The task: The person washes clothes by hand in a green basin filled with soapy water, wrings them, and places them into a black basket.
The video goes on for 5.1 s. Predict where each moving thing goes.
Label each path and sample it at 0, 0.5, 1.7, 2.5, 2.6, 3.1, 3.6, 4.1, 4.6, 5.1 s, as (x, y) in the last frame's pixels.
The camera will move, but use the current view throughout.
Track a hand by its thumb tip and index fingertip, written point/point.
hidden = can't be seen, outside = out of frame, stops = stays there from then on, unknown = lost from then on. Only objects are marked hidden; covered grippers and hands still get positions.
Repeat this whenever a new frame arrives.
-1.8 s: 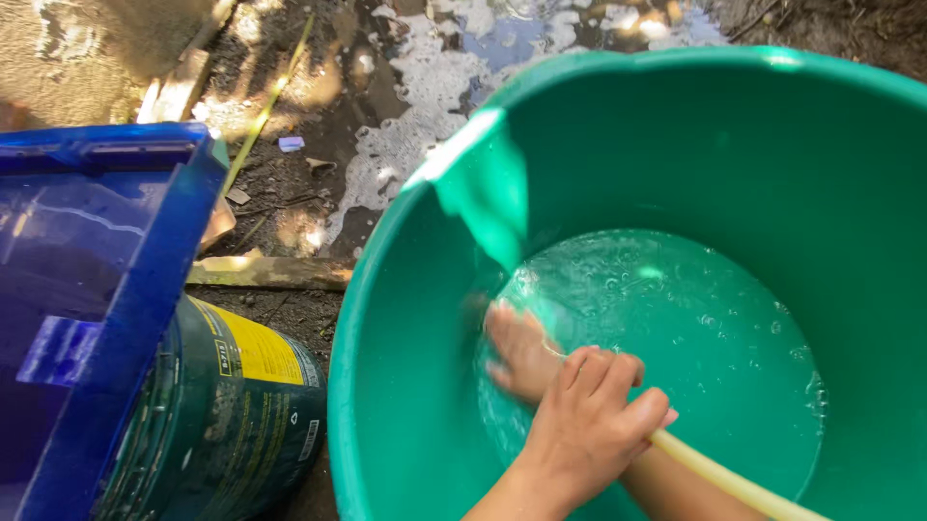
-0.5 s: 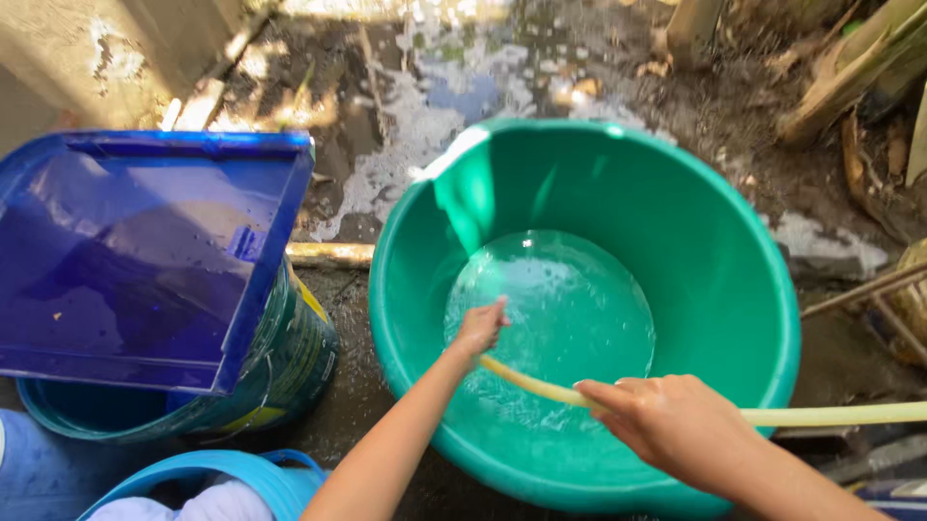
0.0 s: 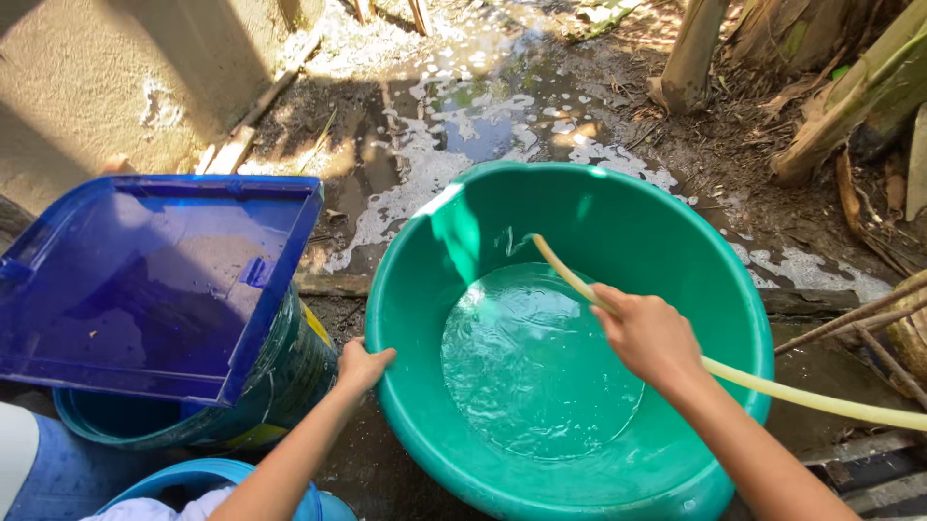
green plastic basin: (565, 340) (517, 204) (671, 253) (524, 339) (554, 349) (554, 364) stops
yellow garden hose: (710, 366) (815, 388) (837, 381) (776, 362) (766, 359) outside outside stops
small black garment: hidden hidden hidden hidden hidden hidden outside outside (586, 320) (588, 385)
left hand: (392, 348)/(365, 333) (510, 88)/(496, 60) (595, 98)/(631, 55) (385, 369)/(377, 355) (426, 431)/(414, 411) (551, 460)/(555, 403) outside (784, 490)/(809, 506) (560, 380)/(583, 359) outside
right hand: (597, 312)/(594, 289) (690, 314)/(689, 297) (687, 314)/(687, 296) (672, 338)/(657, 331) (668, 345)/(656, 341) (704, 411)/(700, 393) outside outside (663, 309)/(731, 295) outside

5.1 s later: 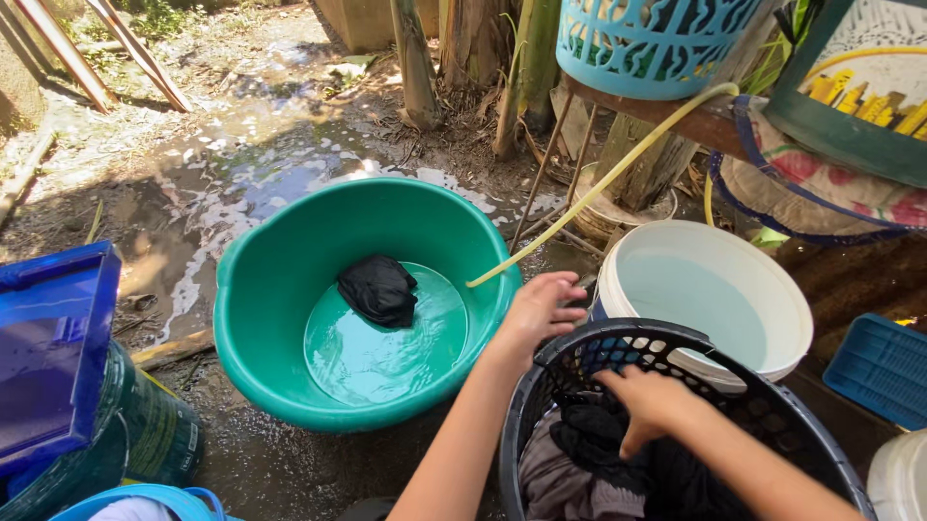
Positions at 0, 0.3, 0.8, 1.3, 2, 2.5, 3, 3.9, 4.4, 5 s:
small black garment: (594, 434) (601, 431) (560, 302) (367, 286) (377, 289) stops
gray-brown garment: (562, 478) (562, 478) (562, 478) (562, 478) (576, 474) (581, 462) (549, 256) (328, 304) stops
black garment: hidden hidden (694, 480) (694, 480) (694, 480) (694, 480) (694, 480) (694, 480) (694, 480) (658, 391)
left hand: (558, 285)/(572, 279) (601, 328)/(603, 317) (520, 298)/(522, 290) (370, 297)/(377, 295) (509, 298)/(523, 294) (509, 311)/(514, 310) (423, 273)/(446, 272) (359, 308)/(376, 298) (599, 320)/(603, 307) (556, 344)/(575, 316)
right hand: (628, 455)/(599, 382) (626, 467)/(577, 409) (564, 304)/(564, 290) (384, 266)/(398, 277) (607, 513)/(555, 423) (597, 465)/(583, 419) (570, 260)/(572, 208) (358, 273)/(351, 258) (598, 367)/(611, 342) (673, 409)/(675, 379)

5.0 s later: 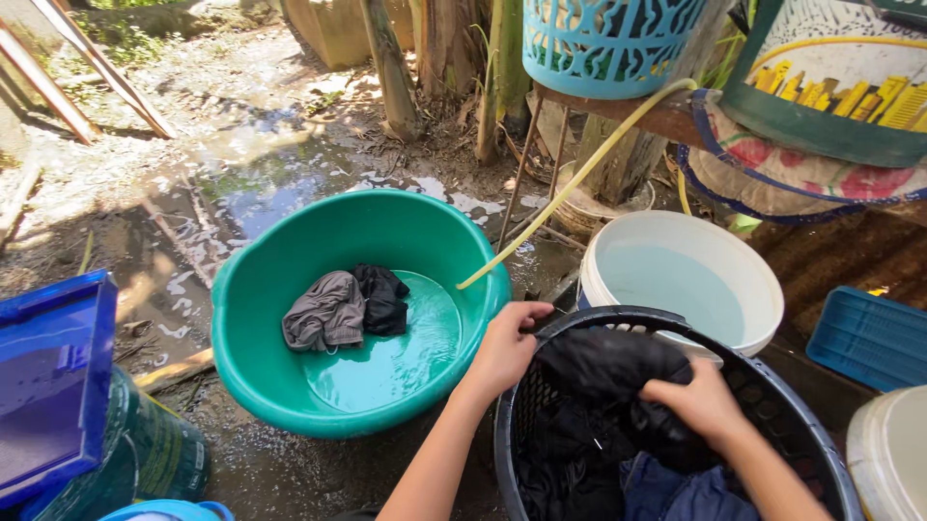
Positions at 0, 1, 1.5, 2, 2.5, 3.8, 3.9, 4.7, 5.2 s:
black garment: (616, 373) (382, 295) stops
navy blue garment: (681, 492) (681, 492) (656, 504) (668, 497) (525, 243) (348, 288) stops
black garment with drawstring: hidden hidden (566, 457) (566, 457) (566, 457) (566, 457) (578, 480) (483, 336) (477, 274)
left hand: (530, 339)/(546, 311) (411, 303)/(422, 290) (514, 313)/(529, 309) (553, 350)/(562, 340) (397, 281)/(410, 271) (570, 357)/(580, 350) (574, 364)/(584, 356) (496, 311)/(485, 290) (405, 271)/(480, 272)
right hand: (644, 392)/(645, 363) (433, 287)/(439, 287) (608, 470)/(624, 420) (647, 487)/(646, 433) (522, 199)/(515, 174) outside/(571, 481) outside/(574, 477) (560, 420)/(581, 296) (542, 253)/(539, 239)

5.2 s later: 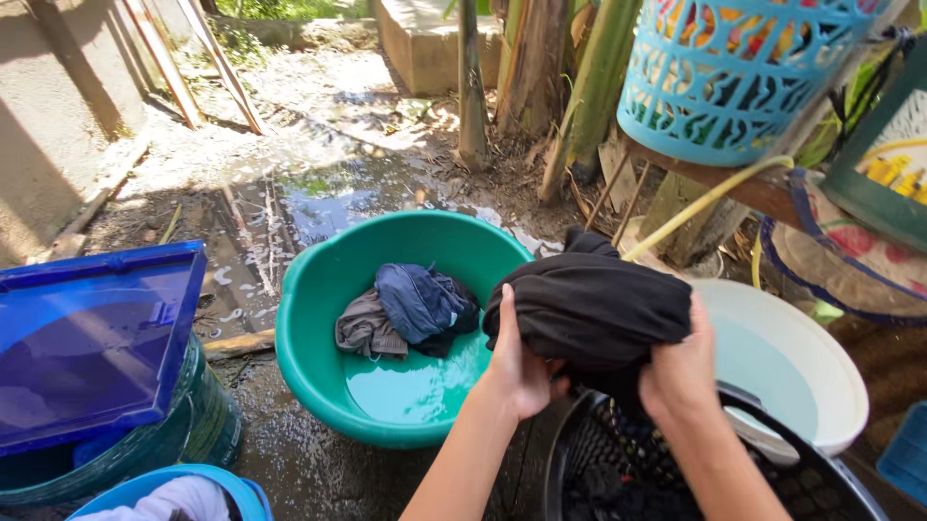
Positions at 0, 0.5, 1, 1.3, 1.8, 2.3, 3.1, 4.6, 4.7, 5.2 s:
black garment with drawstring: (591, 311) (366, 330) (399, 371) (399, 371) (399, 371) (399, 371) (399, 371) hidden hidden hidden
black garment with small white mark: hidden hidden outside outside (646, 471) (715, 415) (785, 401) (389, 354) stops
small black garment with strap: hidden hidden hidden hidden hidden hidden hidden (656, 431) (675, 412) (669, 346)
left hand: (499, 293)/(566, 309) (315, 298)/(356, 299) (581, 349)/(586, 342) (619, 402)/(636, 381) (634, 478)/(623, 362) (637, 428)/(630, 402) (697, 376)/(661, 336) (689, 437)/(659, 374) (698, 427)/(650, 357) (671, 365)/(654, 325)
right hand: (644, 301)/(642, 287) (428, 316)/(440, 274) outside/(593, 469) outside (671, 447)/(666, 425) (782, 395)/(759, 373) (832, 408)/(805, 383) (658, 435)/(649, 406) (687, 410)/(672, 384) (777, 362)/(715, 350)

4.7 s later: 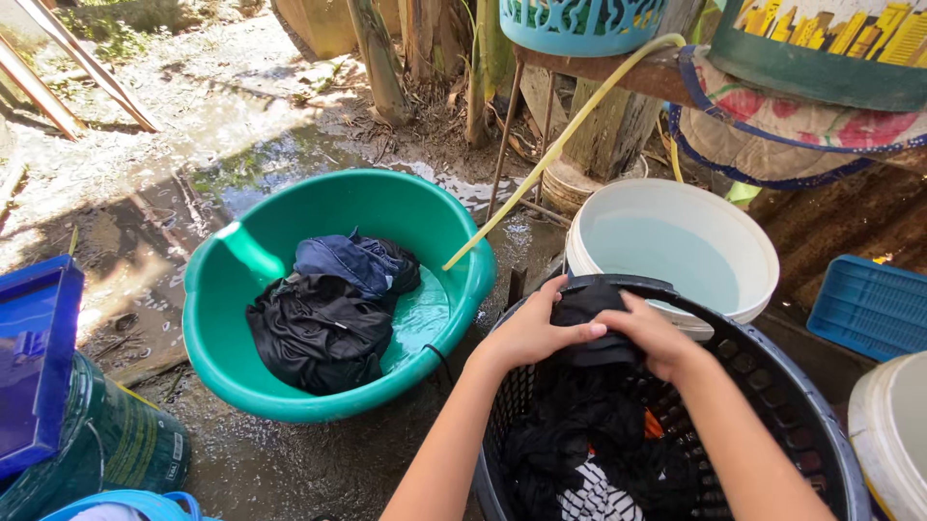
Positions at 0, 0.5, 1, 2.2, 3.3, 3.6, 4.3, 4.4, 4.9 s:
small black garment with strap: (591, 326) (560, 261) hidden (413, 342) stops
large black garment: (558, 441) (558, 441) (558, 441) (555, 446) (558, 383) (558, 384) (638, 265) (655, 261) (534, 251)
left hand: (600, 335)/(561, 278) (557, 279)/(545, 244) (418, 271)/(319, 272) (587, 380)/(579, 338) (583, 313)/(559, 280) (593, 310)/(580, 274) (554, 264)/(566, 289) (559, 261)/(588, 280) (480, 226)/(509, 217)
right hand: (599, 321)/(588, 299) (662, 256)/(613, 257) (484, 249)/(482, 253) (595, 422)/(595, 413) (594, 433)/(577, 401) (543, 418)/(537, 396) (680, 244)/(675, 210) (678, 245)/(681, 205) (569, 399)/(571, 320)

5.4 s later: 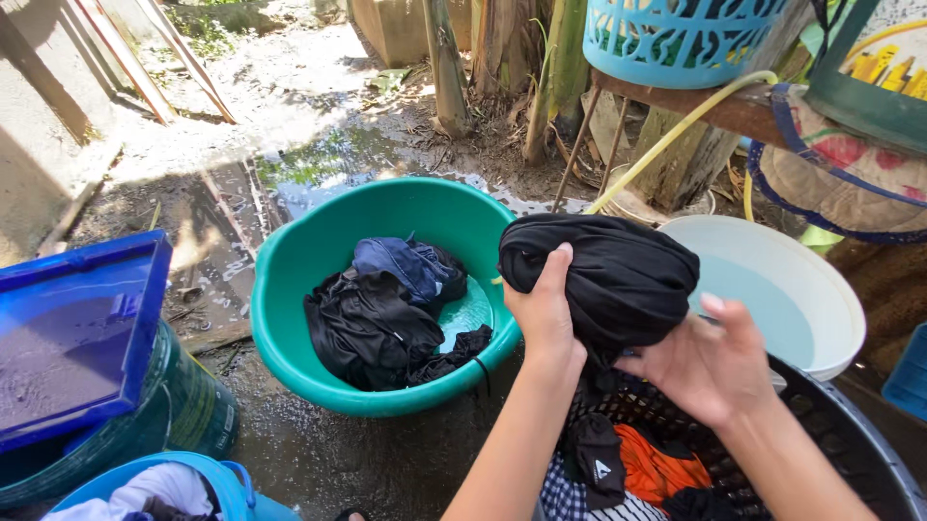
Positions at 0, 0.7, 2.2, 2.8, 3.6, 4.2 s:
large black garment: (601, 278) (344, 291) stops
dark brown garment with triangle logo: (598, 460) hidden (625, 342) (372, 257) (369, 273) (369, 273)
orange garment: (659, 466) (659, 466) (659, 466) (659, 466) (631, 451) (669, 408)
left hand: (566, 246)/(543, 234) (358, 284)/(369, 282) (633, 325)/(626, 307) (454, 253)/(470, 247) (635, 387)/(627, 369) (658, 373)/(633, 342)
right hand: (695, 298)/(628, 280) (378, 283)/(400, 290) (640, 350)/(619, 332) (444, 227)/(442, 217) (636, 466)/(602, 413) (663, 407)/(642, 363)

